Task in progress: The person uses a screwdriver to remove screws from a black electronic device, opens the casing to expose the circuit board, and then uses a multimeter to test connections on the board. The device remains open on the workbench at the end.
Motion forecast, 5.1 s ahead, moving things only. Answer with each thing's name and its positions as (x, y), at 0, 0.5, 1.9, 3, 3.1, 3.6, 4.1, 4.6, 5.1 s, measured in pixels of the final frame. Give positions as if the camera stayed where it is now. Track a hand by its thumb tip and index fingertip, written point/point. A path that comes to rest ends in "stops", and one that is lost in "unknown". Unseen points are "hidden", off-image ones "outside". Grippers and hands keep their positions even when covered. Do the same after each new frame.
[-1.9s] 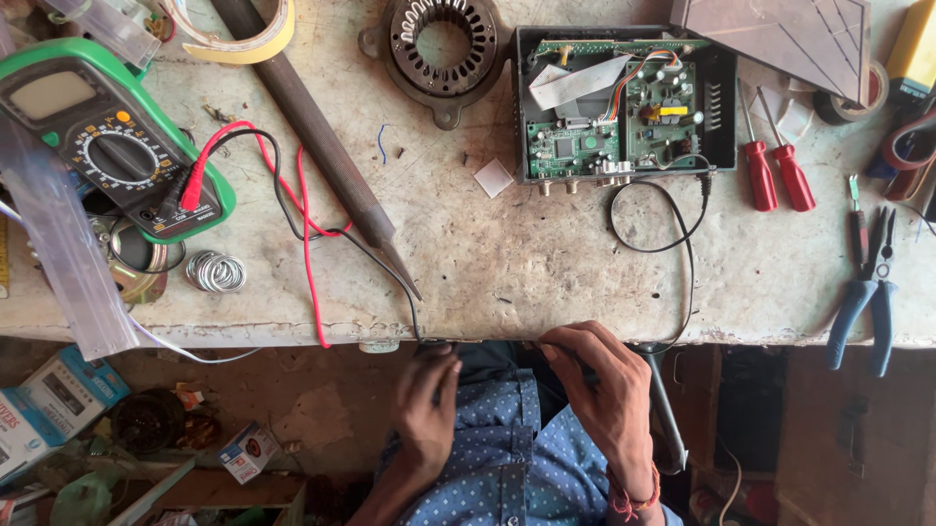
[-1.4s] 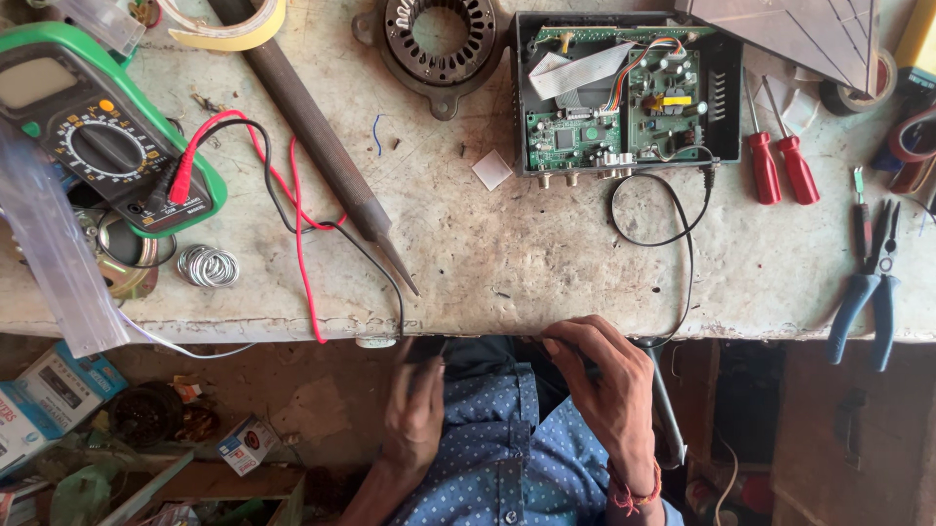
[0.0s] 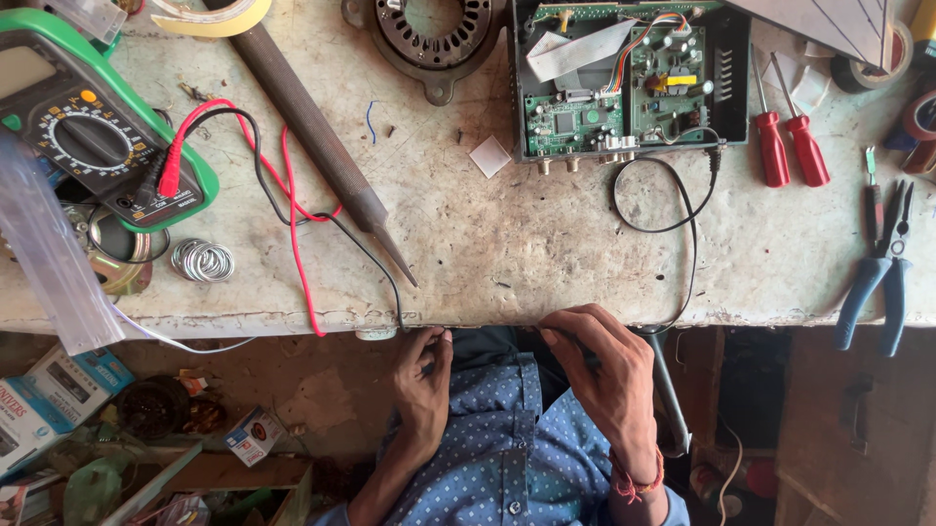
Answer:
red-handled screwdriver: (800, 130) (800, 130) (800, 130) (773, 131) (769, 130) (753, 128) (753, 127) (845, 122) (857, 161)
right hand: (547, 331)/(550, 320) (546, 332)/(549, 321) (786, 241)/(796, 232) (824, 124)/(847, 99) (820, 122)/(841, 101) (811, 131)/(821, 110) (810, 123)/(821, 106) (917, 134)/(927, 117) (908, 181)/(914, 178)

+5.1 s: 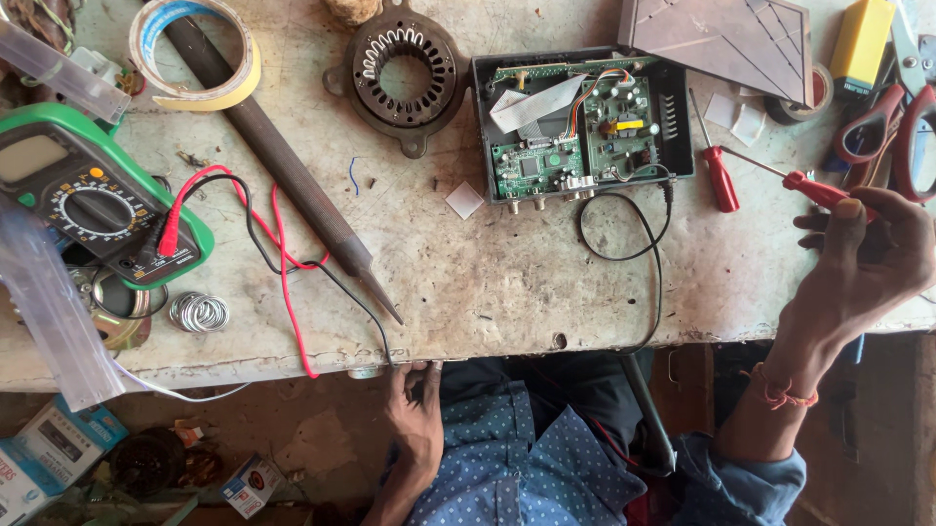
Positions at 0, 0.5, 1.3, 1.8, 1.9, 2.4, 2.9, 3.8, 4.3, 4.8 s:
red-handled screwdriver: (801, 184) (800, 188) (711, 184) (702, 173) stops
right hand: (846, 201)/(851, 198) (843, 206)/(849, 202) (764, 185)/(775, 174) (754, 164)/(763, 154) (752, 160)/(761, 151) (750, 165)/(759, 156) (748, 163)/(761, 158) (750, 160)/(750, 161) (750, 163)/(747, 167) (750, 165)/(753, 162)

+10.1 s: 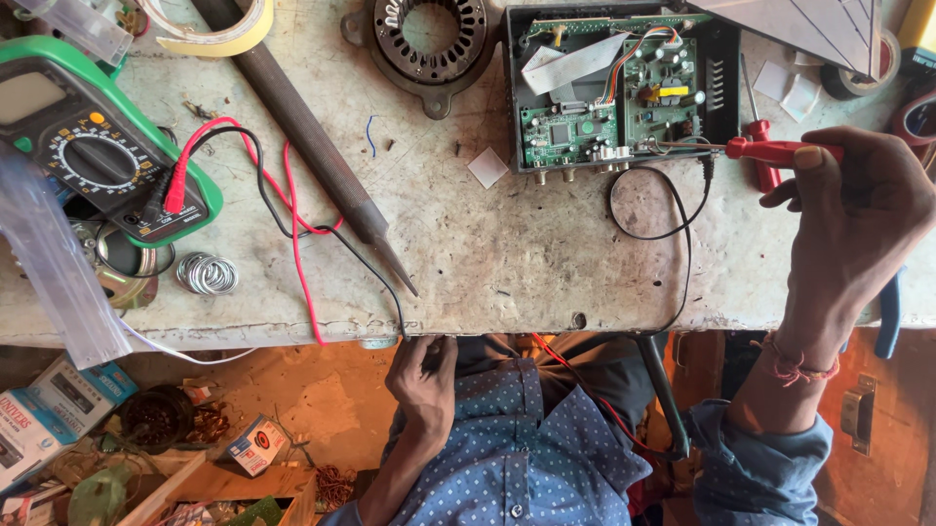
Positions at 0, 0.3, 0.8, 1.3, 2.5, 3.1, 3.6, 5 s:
red-handled screwdriver: (744, 149) (747, 149) (747, 149) (745, 148) (854, 157) (786, 164) (788, 144) (793, 153)
left hand: (448, 338)/(439, 331) (447, 338)/(438, 330) (446, 338)/(436, 329) (447, 338)/(436, 327) (461, 259)/(464, 245) (497, 241)/(495, 229) (287, 172)/(259, 146) (379, 322)/(313, 306)
right hand: (808, 144)/(806, 146) (810, 141)/(810, 139) (812, 140)/(815, 139) (809, 140)/(810, 145) (853, 185)/(877, 183) (790, 198)/(799, 194) (790, 189)/(806, 184) (804, 192)/(814, 190)

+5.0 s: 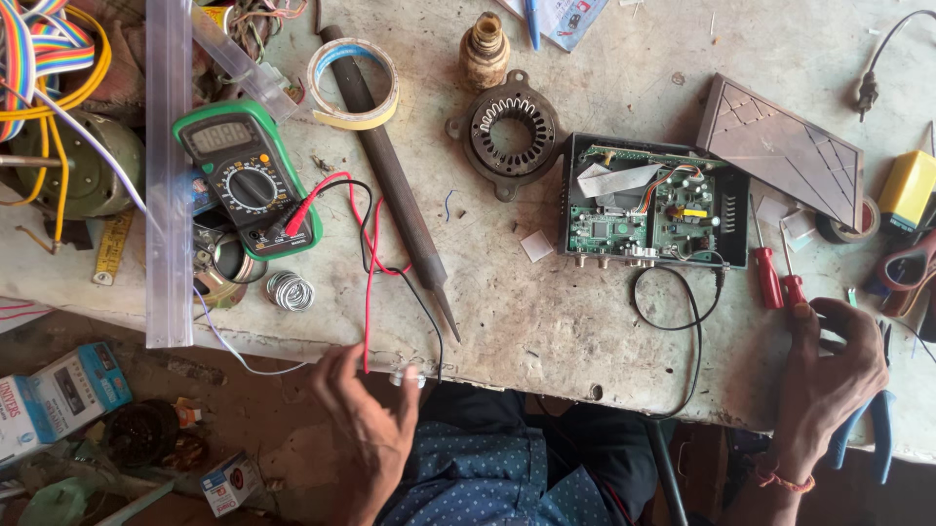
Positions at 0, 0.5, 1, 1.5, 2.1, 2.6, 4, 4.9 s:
red multimeter probe with lead: (369, 307) (369, 307) (377, 359) (333, 373) (368, 390) (394, 454) (476, 307) (495, 257)
black multimeter probe with lead: (433, 321) (433, 321) (433, 321) (433, 321) (419, 368) (367, 451) (611, 390) (627, 370)
left hand: (412, 370)/(358, 344) (428, 381)/(387, 353) (386, 378)/(361, 357) (325, 376)/(325, 356) (405, 394)/(364, 342) (353, 384)/(361, 337) (359, 136)/(397, 122) (473, 243)/(440, 143)
right hand: (804, 320)/(813, 320) (816, 326)/(825, 322) (533, 515)/(526, 468) (437, 461)/(444, 403) (397, 509)/(385, 457) outside/(375, 482) (604, 397)/(589, 333) (776, 322)/(803, 304)

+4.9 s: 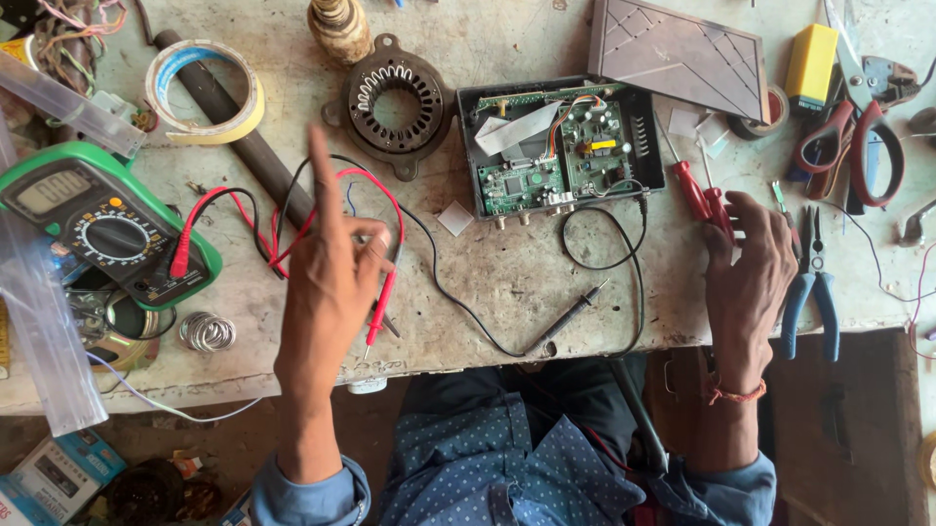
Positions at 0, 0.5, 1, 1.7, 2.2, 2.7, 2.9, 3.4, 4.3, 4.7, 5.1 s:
red-handled screwdriver: (714, 199) (761, 207) (679, 184) (668, 179) (671, 176) (765, 176) (742, 189) (732, 189) stops
red multimeter probe with lead: (382, 304) (382, 304) (382, 304) (382, 304) (382, 304) (382, 304) (382, 304) (409, 275) (449, 249) (526, 257) (527, 276)
black multimeter probe with lead: (572, 314) (572, 314) (572, 314) (572, 314) (572, 314) (572, 314) (572, 314) (564, 315) (654, 218) (528, 318) (543, 313)
left hand: (385, 228)/(307, 132) (399, 264)/(396, 216) (404, 263)/(404, 232) (404, 263)/(406, 237) (405, 263)/(407, 236) (409, 301)/(388, 262) (392, 304)/(390, 252) (421, 272)/(413, 250) (445, 260)/(439, 246) (531, 272)/(537, 246) (536, 283)/(540, 244)
right hand: (712, 228)/(732, 205) (795, 217)/(816, 210) (708, 180)/(725, 163) (698, 169)/(717, 161) (705, 159)/(716, 161) (770, 199)/(794, 192) (740, 210)/(767, 205) (583, 332)/(556, 300) (649, 236)/(669, 228) (547, 317)/(530, 289) (540, 285)/(543, 243)

